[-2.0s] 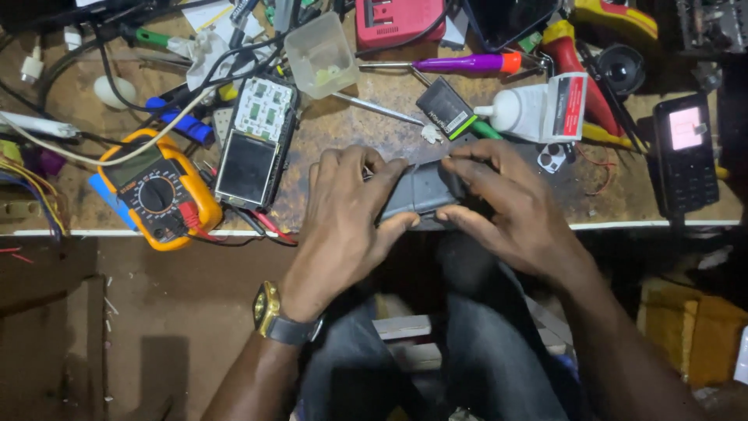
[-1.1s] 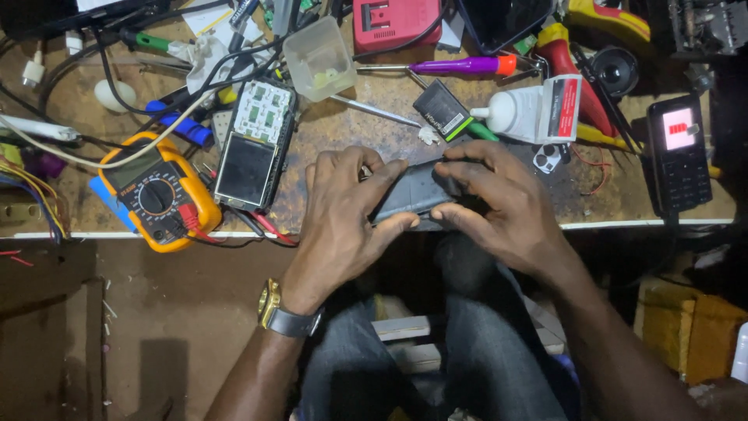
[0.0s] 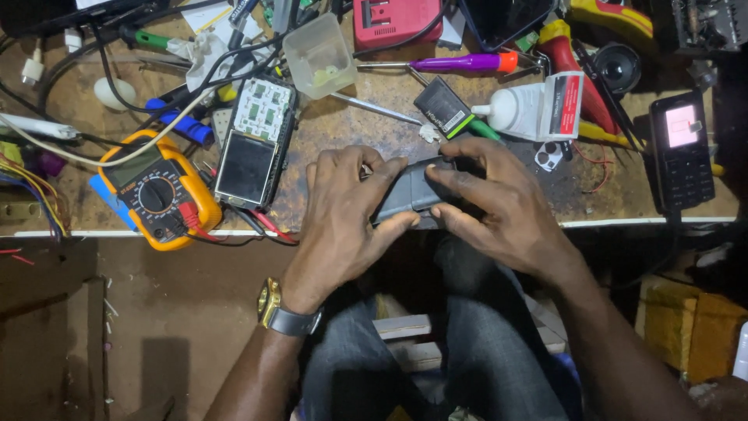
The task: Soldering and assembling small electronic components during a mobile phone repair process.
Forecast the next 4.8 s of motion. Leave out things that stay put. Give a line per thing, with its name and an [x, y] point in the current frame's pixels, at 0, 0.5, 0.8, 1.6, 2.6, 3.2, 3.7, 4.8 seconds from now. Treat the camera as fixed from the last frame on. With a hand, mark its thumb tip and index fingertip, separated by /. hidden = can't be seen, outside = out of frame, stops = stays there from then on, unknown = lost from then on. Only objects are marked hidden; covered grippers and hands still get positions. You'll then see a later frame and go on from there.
right hand: [440, 211]/[432, 170] [440, 211]/[431, 172] [441, 211]/[430, 171] [441, 211]/[431, 171] [439, 212]/[438, 157] [448, 208]/[446, 157] [448, 208]/[439, 171] [446, 209]/[434, 163]

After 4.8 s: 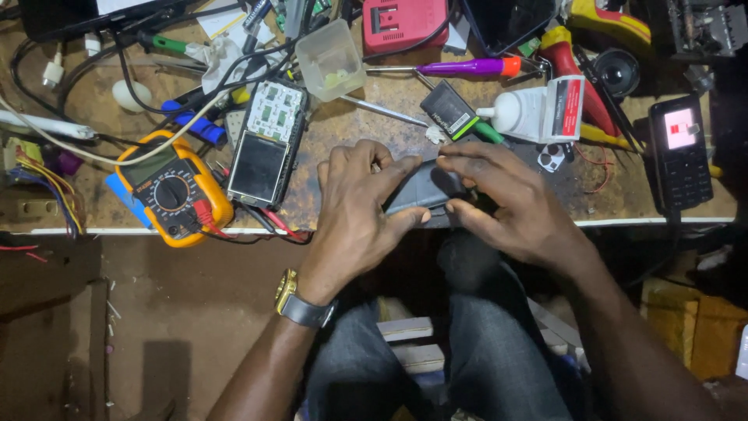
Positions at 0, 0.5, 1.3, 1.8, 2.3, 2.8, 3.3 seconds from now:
left hand: [431, 210]/[420, 158] [432, 215]/[419, 158] [435, 212]/[422, 159] [429, 219]/[411, 199] [410, 212]/[409, 195] [407, 208]/[418, 184] [393, 220]/[420, 181]
right hand: [452, 206]/[441, 162] [456, 205]/[449, 167] [448, 215]/[431, 189] [448, 214]/[428, 188] [450, 217]/[428, 190] [447, 215]/[428, 189] [448, 209]/[443, 177]

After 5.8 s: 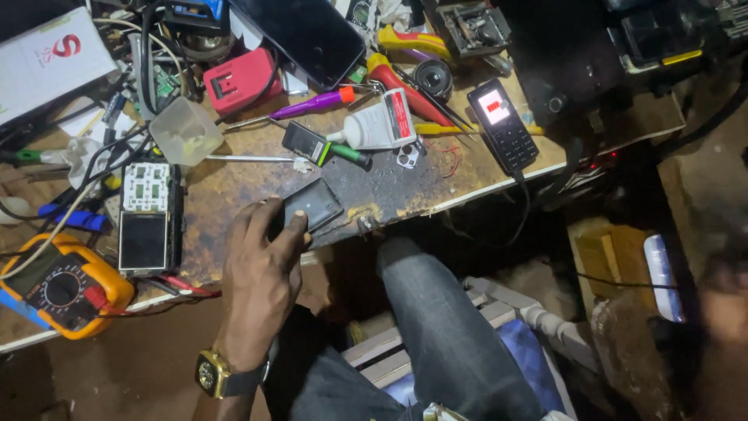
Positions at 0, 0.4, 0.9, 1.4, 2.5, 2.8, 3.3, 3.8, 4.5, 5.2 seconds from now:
dark grey phone back cover: [305, 210] [302, 208] [294, 206] stops
black-handled soldering iron: hidden [486, 220] [397, 191] stops
left hand: [275, 248]/[300, 213] [295, 241]/[296, 214] [279, 240]/[286, 209] [280, 237]/[283, 206] [275, 239]/[281, 209] [275, 238]/[281, 208] [275, 243]/[282, 210] [274, 238]/[282, 207] [277, 241]/[282, 209] [281, 239]/[284, 210]

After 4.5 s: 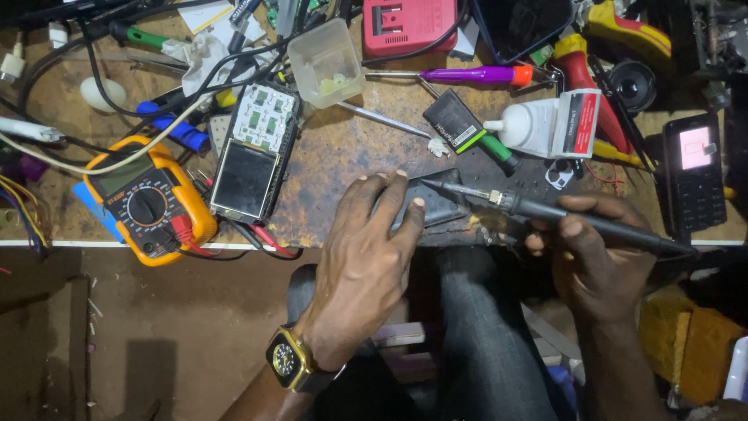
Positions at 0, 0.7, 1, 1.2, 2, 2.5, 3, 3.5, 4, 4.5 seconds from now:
left hand: [399, 232]/[416, 198] [403, 231]/[416, 199] [404, 231]/[416, 200] [406, 231]/[417, 202] [410, 228]/[418, 201] stops

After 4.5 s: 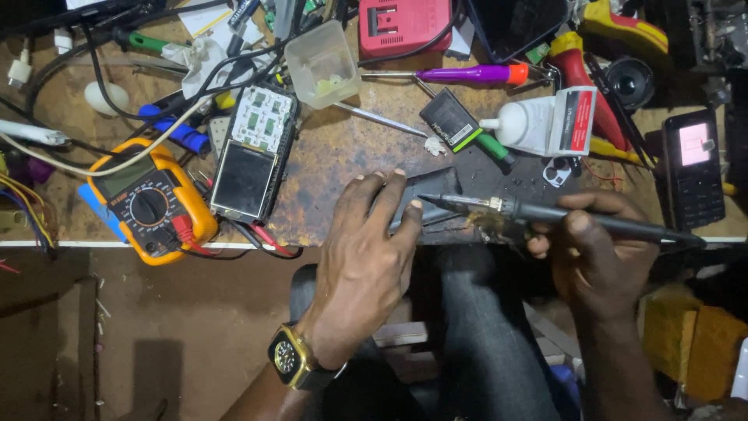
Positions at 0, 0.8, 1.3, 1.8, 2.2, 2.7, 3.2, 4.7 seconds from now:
left hand: [411, 229]/[413, 206] [373, 197]/[406, 198] [375, 187]/[414, 197] [393, 189]/[423, 197] [396, 192]/[419, 199] [395, 197]/[420, 197] stops

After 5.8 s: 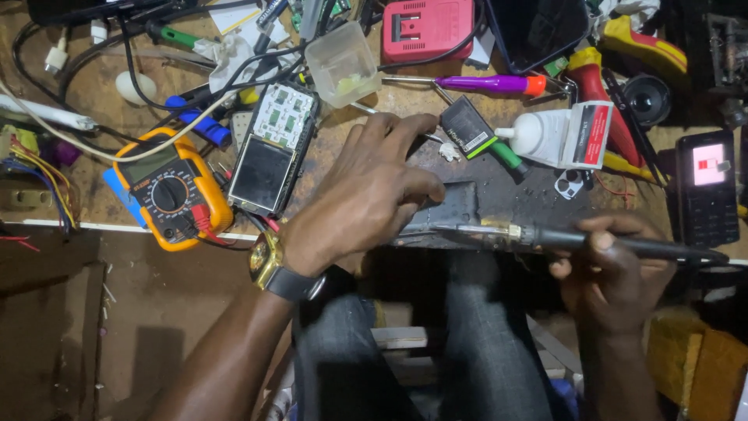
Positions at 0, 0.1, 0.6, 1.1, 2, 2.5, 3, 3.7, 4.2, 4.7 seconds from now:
dark grey phone back cover: [432, 209] [432, 208] [436, 209] [441, 196] stops
black-handled soldering iron: [581, 242] [587, 245] [585, 263] [569, 250] stops
left hand: [416, 202]/[429, 206] [417, 197]/[427, 201] [431, 221]/[421, 187] [433, 195]/[433, 179] [433, 190]/[436, 181] [434, 196]/[437, 180] stops
right hand: [594, 231]/[587, 230] [600, 239]/[592, 236] [598, 264]/[592, 252] [578, 254]/[573, 241] [569, 247]/[564, 233] [569, 247]/[564, 234] [569, 249]/[564, 236] stops

